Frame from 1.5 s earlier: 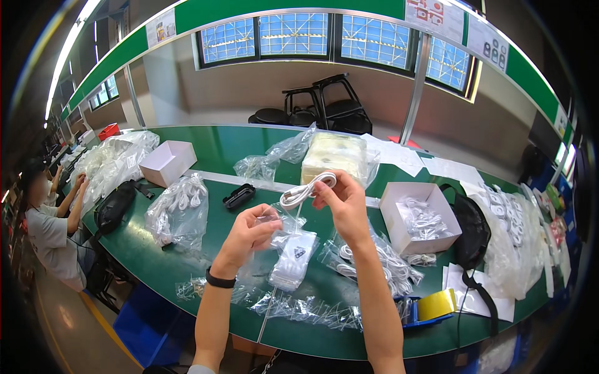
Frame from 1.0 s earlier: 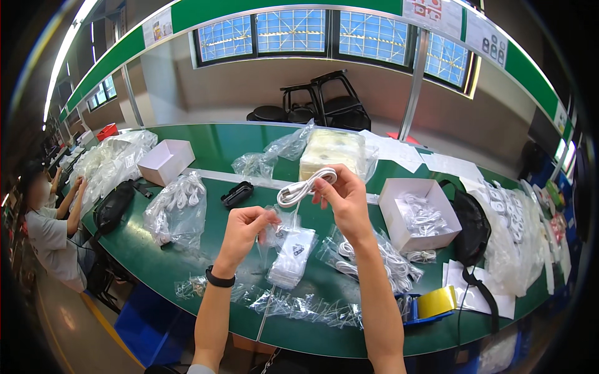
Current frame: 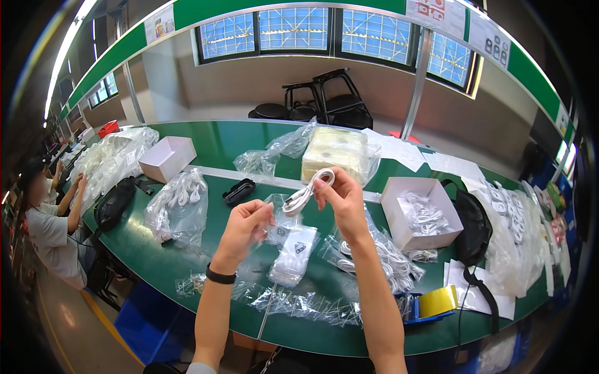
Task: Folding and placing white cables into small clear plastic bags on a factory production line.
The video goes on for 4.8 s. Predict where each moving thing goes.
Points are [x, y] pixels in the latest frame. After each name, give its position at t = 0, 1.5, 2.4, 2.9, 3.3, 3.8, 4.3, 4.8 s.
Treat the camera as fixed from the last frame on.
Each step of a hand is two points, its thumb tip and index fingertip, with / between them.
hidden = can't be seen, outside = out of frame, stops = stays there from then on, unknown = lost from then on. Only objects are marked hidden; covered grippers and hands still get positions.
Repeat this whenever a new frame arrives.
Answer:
coiled white cable: [308, 193] [306, 188] [305, 192] [308, 193] [305, 197] [307, 202] [302, 220] [298, 215]
small clear plastic bag: [275, 220] [266, 214] [269, 212] [272, 211] [275, 214] [279, 218] [288, 222] [289, 222]
left hand: [268, 204]/[269, 217] [252, 193]/[280, 203] [254, 193]/[283, 202] [261, 198]/[285, 204] [274, 208]/[284, 203] [283, 215]/[286, 204] [299, 230]/[299, 211] [302, 227]/[302, 213]
right hand: [316, 182]/[315, 181] [317, 186]/[317, 170] [323, 195]/[317, 181] [323, 195]/[320, 182] [316, 203]/[315, 192] [313, 199]/[315, 201] [317, 211]/[324, 224] [307, 203]/[314, 212]

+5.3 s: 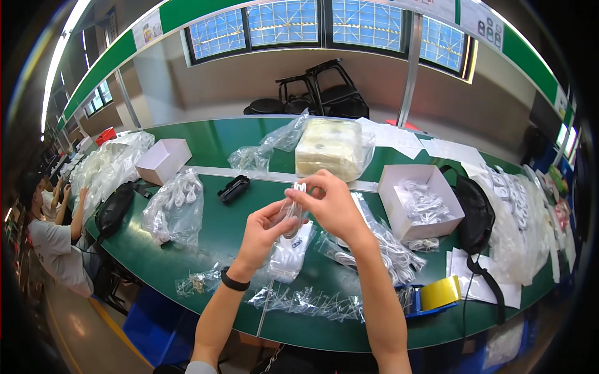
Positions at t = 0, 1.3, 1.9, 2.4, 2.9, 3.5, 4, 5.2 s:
stack of small clear bags: [289, 252] [289, 252] [289, 252] [289, 252] [287, 255] [290, 211] [290, 215] [280, 224]
left hand: [295, 219]/[299, 201] [284, 207]/[292, 197] [275, 204]/[283, 204] [219, 189]/[225, 186] [291, 269]/[286, 253] [293, 232]/[286, 221] [191, 249]/[190, 248] [174, 229]/[170, 221]
right hand: [293, 196]/[300, 189] [298, 192]/[303, 194] [294, 195]/[292, 200] [342, 227]/[348, 221] [284, 206]/[285, 203] [300, 166]/[299, 153] [318, 221]/[304, 209] [306, 196]/[306, 198]

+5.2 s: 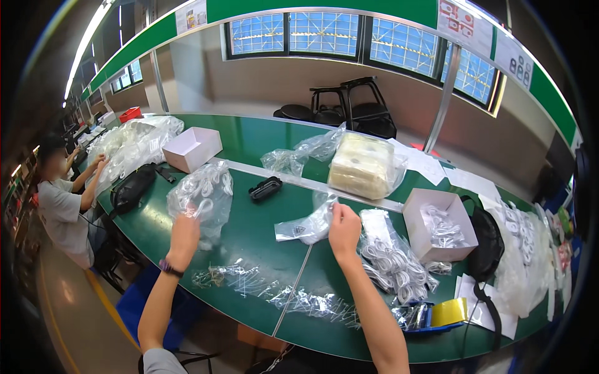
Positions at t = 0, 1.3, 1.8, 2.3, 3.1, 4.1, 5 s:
coiled white cable: hidden [303, 183] [316, 201] [357, 184] [346, 190] [329, 202] [328, 210]
small clear plastic bag: [320, 217] [326, 197] [320, 201] [307, 218] [300, 224] [300, 242] [299, 249]
left hand: [196, 219]/[194, 210] [298, 189]/[314, 191] [309, 203]/[320, 203] [317, 220]/[307, 193] [302, 215]/[309, 220] [303, 219]/[305, 231] [298, 217]/[316, 230]
right hand: [336, 207]/[334, 208] [340, 197]/[337, 183] [328, 196]/[334, 183] [371, 174]/[369, 168] [357, 178]/[358, 169] [338, 184]/[337, 183] [328, 191]/[337, 198]

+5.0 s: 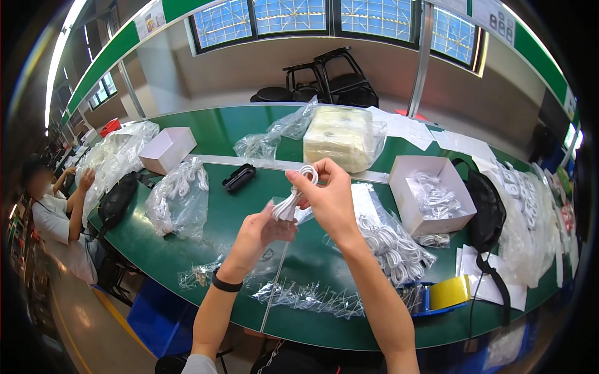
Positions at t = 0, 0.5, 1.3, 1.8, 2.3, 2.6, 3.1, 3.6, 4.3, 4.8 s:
coiled white cable: [296, 194] [304, 183] [305, 184] [297, 198] [301, 204] [302, 203] [289, 218] [280, 221] [294, 226] [298, 244]
small clear plastic bag: [274, 238] [287, 218] [282, 216] [286, 221] [284, 246] [289, 241] [285, 233] [280, 219] [290, 219] [296, 233]
left hand: [268, 205]/[291, 215] [290, 221]/[299, 212] [288, 219]/[279, 216] [292, 225]/[287, 226] [302, 242]/[304, 245] [299, 231]/[301, 236] [291, 221]/[296, 219] [273, 208]/[280, 199] [264, 208]/[267, 205] [283, 221]/[288, 217]
right hand: [292, 172]/[305, 178] [304, 165]/[321, 173] [302, 165]/[322, 172] [292, 177]/[314, 179] [287, 189]/[308, 187] [293, 184]/[307, 183] [284, 201]/[289, 195] [287, 201]/[295, 205] [298, 206]/[301, 205] [294, 210]/[295, 210]

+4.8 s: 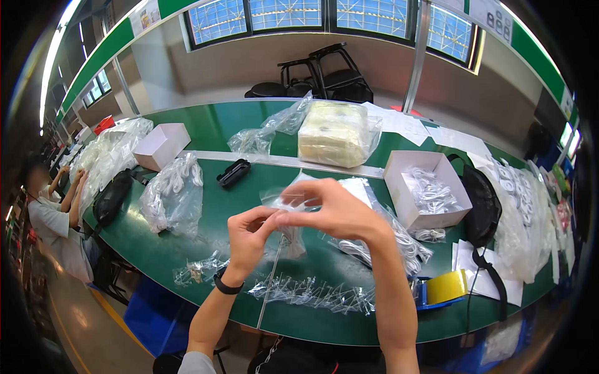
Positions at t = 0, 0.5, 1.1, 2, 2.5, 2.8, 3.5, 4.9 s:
coiled white cable: [293, 238] [347, 203] hidden hidden hidden hidden hidden hidden
small clear plastic bag: [291, 227] [346, 198] hidden hidden hidden hidden hidden hidden
small clear plastic bag: hidden hidden hidden [269, 198] [288, 167] [301, 184] [303, 171] [322, 176]
stack of small clear bags: [277, 205] [277, 205] [276, 203] [255, 220] [255, 220] [255, 220] [255, 220] [294, 201]
left hand: [277, 216]/[282, 212] [202, 207]/[210, 202] [156, 230]/[159, 227] [189, 176]/[185, 175] [204, 199]/[201, 182] [207, 187]/[205, 181] [170, 209]/[169, 200] [284, 225]/[293, 218]
right hand: [289, 205]/[290, 204] [345, 174]/[345, 179] [271, 218]/[282, 210] [277, 184]/[281, 186] [301, 169]/[290, 175] [317, 174]/[308, 176] [318, 166]/[309, 172] [335, 163]/[331, 169]

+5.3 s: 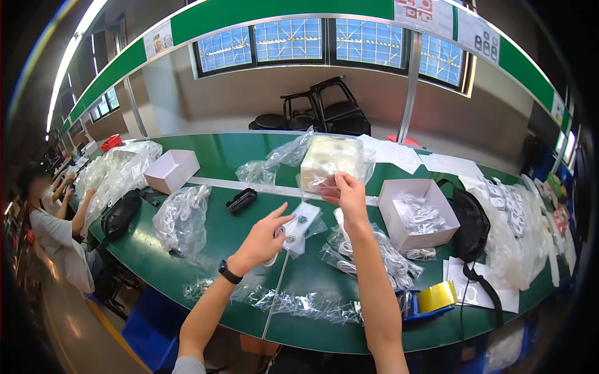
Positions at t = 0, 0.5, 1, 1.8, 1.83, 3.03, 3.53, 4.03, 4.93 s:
coiled white cable: [273, 252] [282, 224] [250, 210] [300, 178] [300, 179] [297, 184] [309, 193] [307, 206] [282, 237]
small clear plastic bag: [320, 184] [296, 180] [254, 195] [256, 209] [257, 210] [266, 226] [280, 220] [285, 220] [283, 233]
left hand: [279, 231]/[294, 215] [278, 206]/[289, 192] [243, 198]/[244, 183] [259, 206]/[242, 195] [260, 207]/[243, 195] [266, 208]/[268, 209] [271, 211]/[276, 215] [275, 215]/[280, 219] [288, 220]/[290, 209]
right hand: [337, 174]/[328, 179] [314, 180]/[305, 179] [261, 208]/[250, 221] [314, 176]/[309, 175] [314, 176]/[308, 175] [304, 181]/[304, 177] [316, 195]/[314, 187] [319, 207]/[313, 199] [285, 212]/[281, 202]

